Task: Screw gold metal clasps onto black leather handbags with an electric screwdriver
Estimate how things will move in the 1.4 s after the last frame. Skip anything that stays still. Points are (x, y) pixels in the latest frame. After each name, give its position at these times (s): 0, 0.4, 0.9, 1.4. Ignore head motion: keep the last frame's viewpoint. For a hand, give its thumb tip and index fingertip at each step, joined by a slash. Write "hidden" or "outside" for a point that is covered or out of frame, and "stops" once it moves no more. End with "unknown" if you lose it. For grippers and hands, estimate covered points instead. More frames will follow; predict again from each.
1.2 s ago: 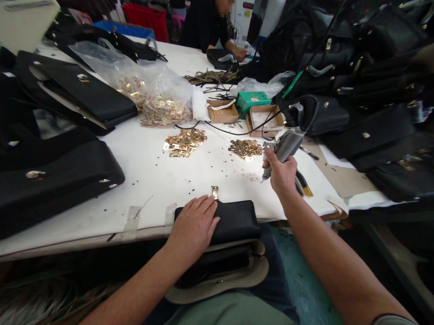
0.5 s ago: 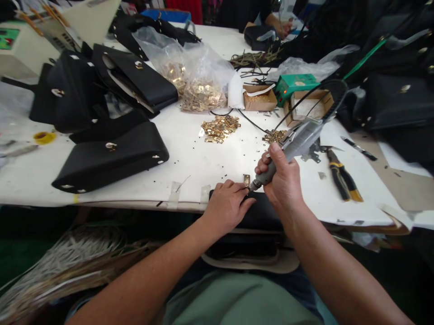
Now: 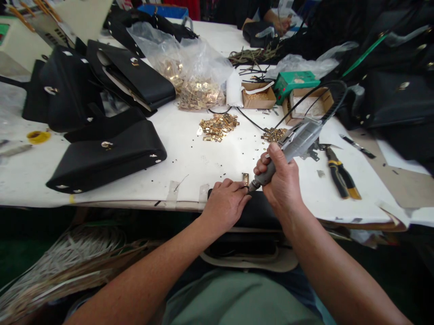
gray electric screwdriver: (290, 151) (291, 150) (287, 143) (268, 146)
right hand: (273, 143)/(271, 157) (278, 143)/(273, 156) (258, 143)/(260, 154) (241, 155)/(248, 167)

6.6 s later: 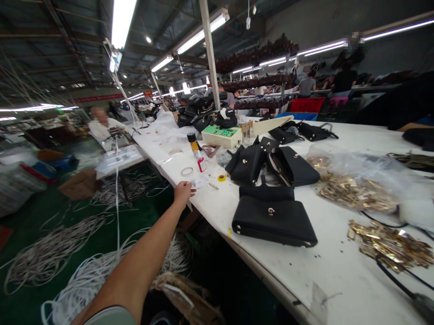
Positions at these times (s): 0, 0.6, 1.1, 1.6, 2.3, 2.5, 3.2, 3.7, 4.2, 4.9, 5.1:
gray electric screwdriver: hidden hidden (309, 203) (242, 207) (240, 207) (240, 208) (244, 210) (248, 213) (250, 208) (251, 211) (249, 212)
small clear plastic bag of screws: (199, 184) (204, 197) (213, 206) (214, 209) (221, 203) (222, 202) (225, 202) stops
left hand: (193, 182)/(191, 183) (200, 194)/(199, 194) (210, 210)/(209, 210) (212, 212)/(213, 211) (218, 206)/(218, 206) (216, 204)/(218, 203) (220, 201)/(221, 204) (218, 200)/(221, 200) (222, 203)/(221, 203) stops

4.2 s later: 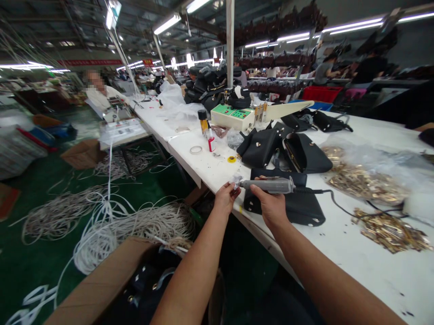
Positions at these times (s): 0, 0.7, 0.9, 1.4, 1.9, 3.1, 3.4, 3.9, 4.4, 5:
gray electric screwdriver: (270, 185) (270, 188) (267, 189) (277, 192) (384, 247) hidden outside outside stops
black leather handbag: (296, 204) (296, 204) (296, 204) (296, 204) (296, 204) (296, 204) (296, 204) (278, 192) (290, 195) hidden
small clear plastic bag of screws: (236, 181) (236, 182) (236, 182) (238, 185) (217, 167) (218, 163) stops
left hand: (234, 181)/(232, 181) (234, 181)/(232, 182) (235, 182)/(231, 182) (236, 181)/(233, 182) (218, 167)/(215, 168) (397, 255)/(402, 252) (358, 209)/(359, 198) (278, 169)/(268, 162) (282, 168)/(277, 166) outside
right hand: (252, 185)/(260, 178) (253, 187)/(260, 178) (252, 188)/(259, 178) (261, 191)/(267, 181) (353, 234)/(354, 219) unknown

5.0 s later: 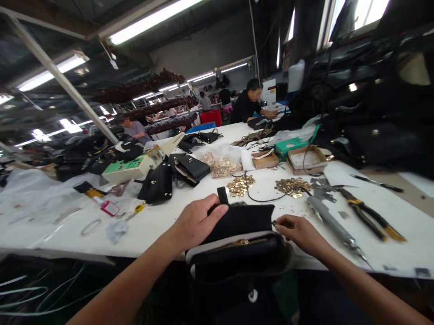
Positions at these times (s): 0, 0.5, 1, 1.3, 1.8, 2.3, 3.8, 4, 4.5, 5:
black leather handbag: (241, 262) (271, 290) (277, 304) (273, 289) (271, 284) (272, 285) (273, 283) (272, 285) (270, 283) (268, 282)
gold metal clasp: (275, 223) (294, 236) hidden hidden hidden hidden (284, 229) (271, 220) (260, 223) (259, 223)
left hand: (224, 208)/(218, 218) (265, 235)/(258, 239) (272, 246)/(270, 253) (278, 253)/(272, 260) (276, 254)/(269, 260) (275, 254)/(275, 256) (266, 237)/(264, 241) (264, 233)/(263, 241) (263, 231)/(262, 231) (262, 231)/(264, 228)
right hand: (276, 226)/(276, 229) (291, 222)/(291, 220) (272, 241)/(265, 236) (278, 244)/(274, 244) (278, 249)/(272, 245) (279, 248)/(280, 248) (286, 233)/(286, 231) (272, 222)/(272, 219) (262, 221)/(263, 221) (261, 223)/(260, 223)

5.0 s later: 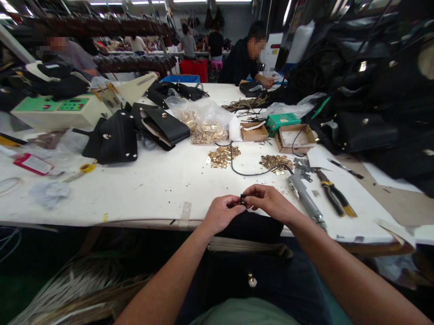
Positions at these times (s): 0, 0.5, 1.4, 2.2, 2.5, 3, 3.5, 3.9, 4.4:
gold metal clasp: (243, 199) (244, 196) (246, 196) (246, 197) (246, 197) (246, 199) (250, 204) (252, 205) (256, 217)
left hand: (244, 207)/(246, 203) (247, 201)/(247, 198) (245, 199)/(249, 202) (245, 199)/(250, 203) (245, 198)/(249, 203) (246, 203)/(249, 203) (248, 213)/(250, 199) (248, 215)/(249, 198) (250, 228)/(254, 211)
right hand: (246, 200)/(244, 199) (247, 199)/(246, 197) (250, 199)/(247, 199) (250, 199)/(247, 200) (252, 201)/(246, 199) (249, 200)/(246, 200) (252, 211)/(246, 199) (255, 213)/(248, 201) (260, 224)/(254, 214)

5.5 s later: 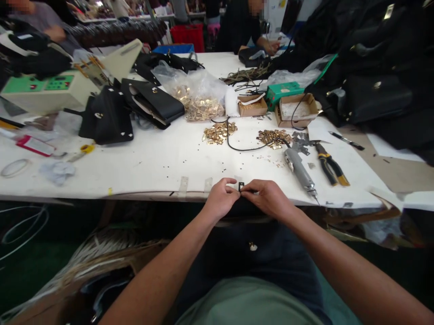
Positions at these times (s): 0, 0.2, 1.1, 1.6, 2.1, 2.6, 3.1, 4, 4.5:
gold metal clasp: (241, 186) (241, 190) (243, 185) (244, 187) (241, 195) (243, 189) stops
left hand: (239, 195)/(238, 184) (240, 199)/(239, 188) (240, 194)/(240, 185) (241, 194)/(241, 187) (238, 203)/(238, 194) (240, 195)/(240, 193) (242, 204)/(246, 198) stops
right hand: (244, 193)/(240, 195) (245, 196)/(242, 198) (247, 192)/(244, 194) (251, 184)/(247, 177) (244, 192)/(241, 194) (242, 185)/(243, 188) (243, 184)/(242, 186) (247, 183)/(244, 182) (284, 160)/(282, 161)

